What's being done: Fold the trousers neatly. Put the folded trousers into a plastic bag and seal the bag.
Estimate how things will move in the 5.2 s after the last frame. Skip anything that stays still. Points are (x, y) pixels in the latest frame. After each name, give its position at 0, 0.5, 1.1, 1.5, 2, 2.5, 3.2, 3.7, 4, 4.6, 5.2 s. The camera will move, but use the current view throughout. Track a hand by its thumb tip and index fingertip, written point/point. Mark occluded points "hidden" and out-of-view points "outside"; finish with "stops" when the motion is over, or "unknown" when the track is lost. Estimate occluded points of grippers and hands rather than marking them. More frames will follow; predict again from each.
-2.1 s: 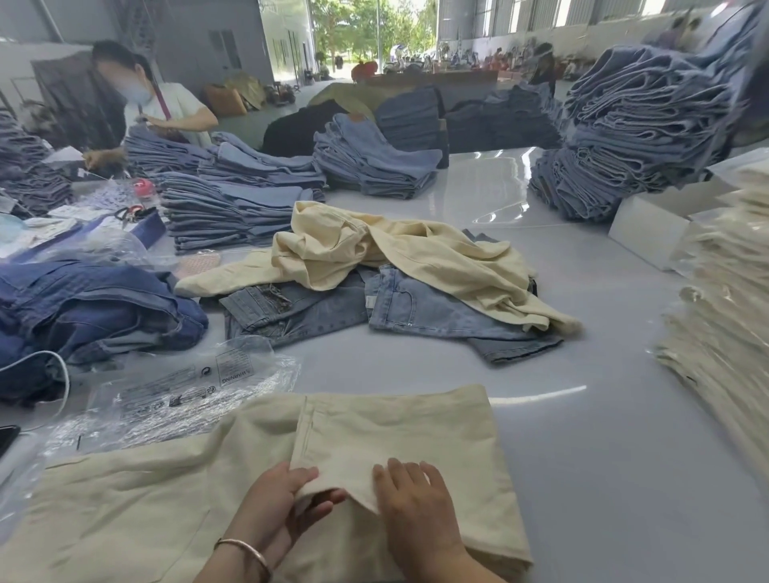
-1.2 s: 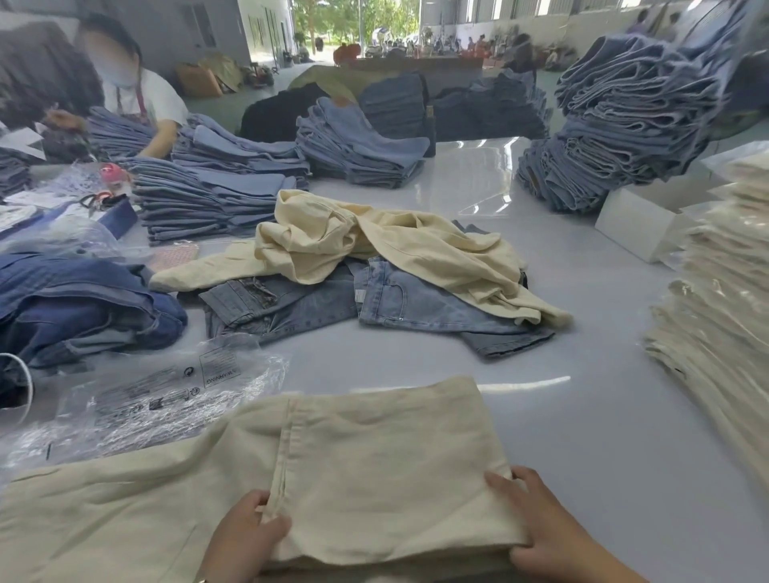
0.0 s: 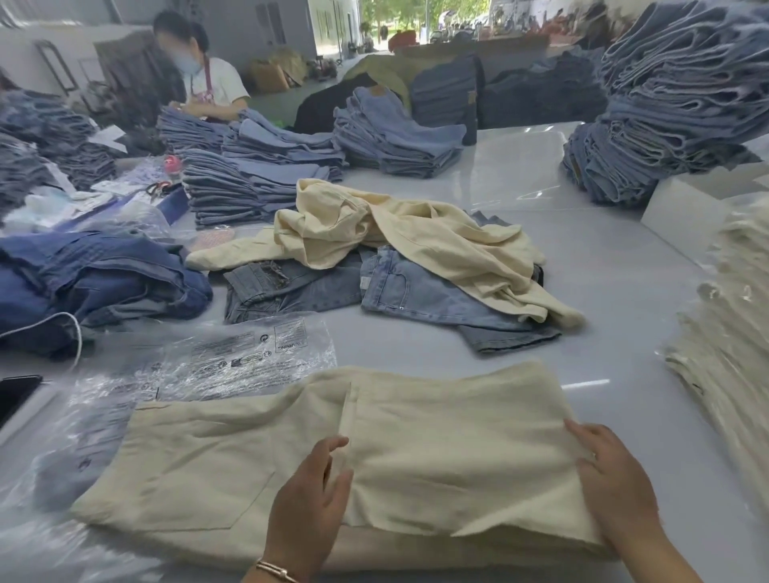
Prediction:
cream trousers: (348, 463) (345, 471) (334, 460) (311, 458) (396, 461) (452, 462) (466, 458) (467, 427) (455, 432) (457, 448) (458, 464)
clear printed plastic bag: (204, 379) (204, 379) (204, 379) (204, 379) (204, 379) (204, 379) (204, 379) (204, 379) (204, 379) (197, 432) (216, 412)
left hand: (351, 472)/(350, 441) (336, 481)/(348, 465) (132, 484)/(83, 495) (129, 441)/(134, 430) (404, 459)/(413, 434) (387, 462)/(385, 426) (384, 403)/(375, 365) (392, 388)/(371, 357) (382, 484)/(368, 434) (235, 556)/(230, 538) (153, 422)/(147, 431)
right hand: (586, 463)/(562, 423) (503, 449)/(512, 414) (322, 470)/(347, 445) (323, 452)/(345, 401) (389, 408)/(390, 410) (526, 472)/(521, 447) (432, 426)/(448, 422) (431, 418)/(440, 399) (430, 421)/(435, 375) unknown

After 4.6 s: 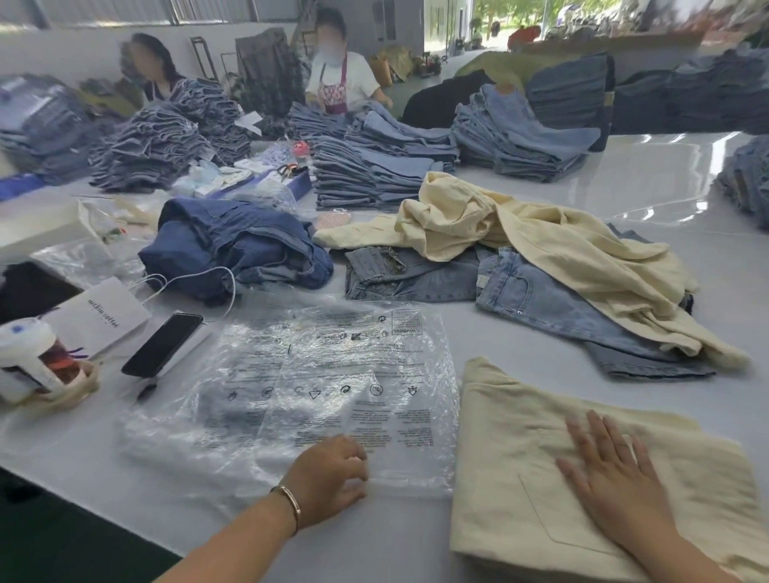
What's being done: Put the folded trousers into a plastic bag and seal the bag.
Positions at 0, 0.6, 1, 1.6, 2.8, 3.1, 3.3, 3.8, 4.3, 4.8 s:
cream trousers: (591, 469) (588, 486) (590, 485) (591, 462) (640, 468) (650, 470) (646, 467) (644, 465) (645, 468) (672, 443)
clear printed plastic bag: (318, 391) (329, 377) (360, 385) (371, 406) (373, 404) (383, 396) (378, 393) (384, 405) (387, 407) (397, 419)
left hand: (361, 509)/(359, 492) (300, 373)/(294, 379) (427, 425)/(425, 412) (468, 442)/(444, 452) (444, 482)/(442, 484) (433, 493)/(454, 469) (423, 470)/(436, 453) (446, 493)/(443, 468) (441, 481)/(439, 497) (469, 514)/(467, 516)

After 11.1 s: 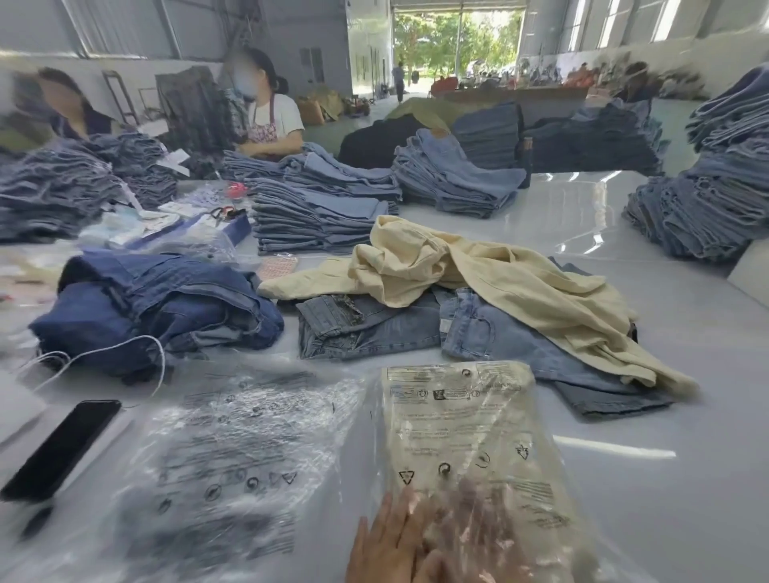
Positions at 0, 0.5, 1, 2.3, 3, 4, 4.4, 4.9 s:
cream trousers: hidden (462, 464) (473, 476) (498, 498) (501, 496) (581, 473) outside outside
clear printed plastic bag: hidden (465, 470) (478, 490) (495, 516) (503, 514) (571, 460) outside outside

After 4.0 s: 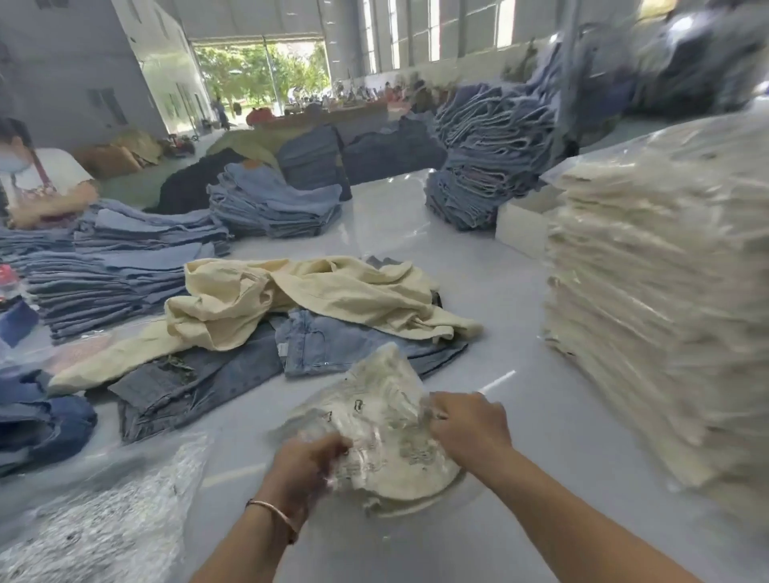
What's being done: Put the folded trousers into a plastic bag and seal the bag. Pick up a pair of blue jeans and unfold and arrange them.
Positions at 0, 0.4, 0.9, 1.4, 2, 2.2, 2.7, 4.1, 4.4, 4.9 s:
cream trousers: (384, 433) (754, 118) outside outside hidden hidden hidden hidden hidden hidden
clear printed plastic bag: (375, 427) (756, 95) outside outside hidden hidden hidden hidden hidden hidden
light blue jeans: (354, 346) (354, 346) (354, 346) (354, 346) (354, 346) (348, 337) (322, 300) (306, 326) (322, 362) (354, 466)
crumpled cream trousers: (282, 291) (282, 291) (282, 291) (282, 291) (282, 291) (282, 291) (282, 291) (306, 297) stops
left hand: (355, 445)/(350, 449) (730, 114)/(729, 101) (743, 168)/(749, 166) (723, 159)/(715, 157) (336, 406)/(343, 411) (295, 420)/(304, 421) (277, 356)/(303, 371) (235, 335)/(246, 319) (306, 383)/(303, 389) (315, 468)/(325, 449)
right hand: (437, 413)/(430, 415) outside outside outside (375, 385)/(365, 356) (353, 358)/(351, 329) (348, 302)/(346, 312) (389, 298)/(387, 296) (327, 381)/(309, 334) (374, 396)/(363, 393)

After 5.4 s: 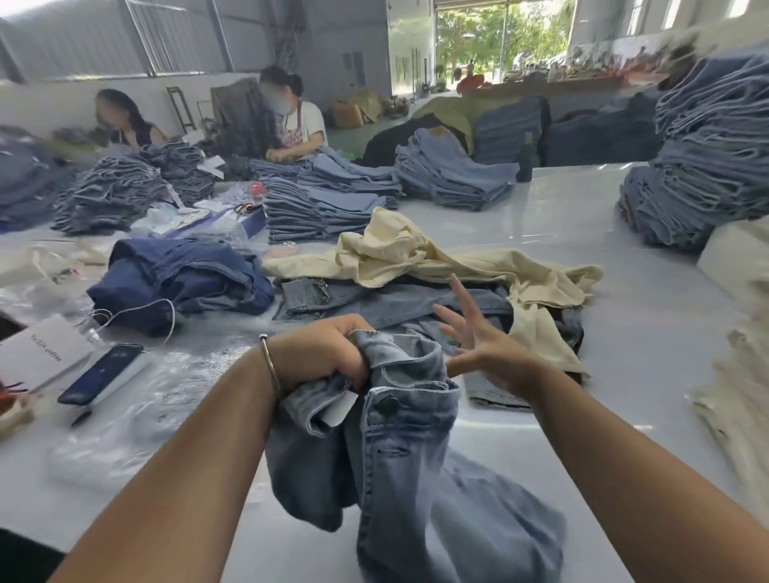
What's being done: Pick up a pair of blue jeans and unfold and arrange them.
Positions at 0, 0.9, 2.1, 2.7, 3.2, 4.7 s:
light blue jeans: (415, 469) (351, 451) (379, 440) (344, 438) (312, 437) (351, 428)
left hand: (356, 389)/(367, 385) (237, 319)/(253, 310) (370, 469)/(369, 442) (322, 379)/(343, 390) (283, 428)/(272, 426) (310, 486)/(341, 456)
right hand: (436, 376)/(444, 276) (489, 385)/(478, 381) (481, 433)/(504, 440) (399, 355)/(397, 348) (362, 407)/(400, 406) (410, 510)/(391, 480)

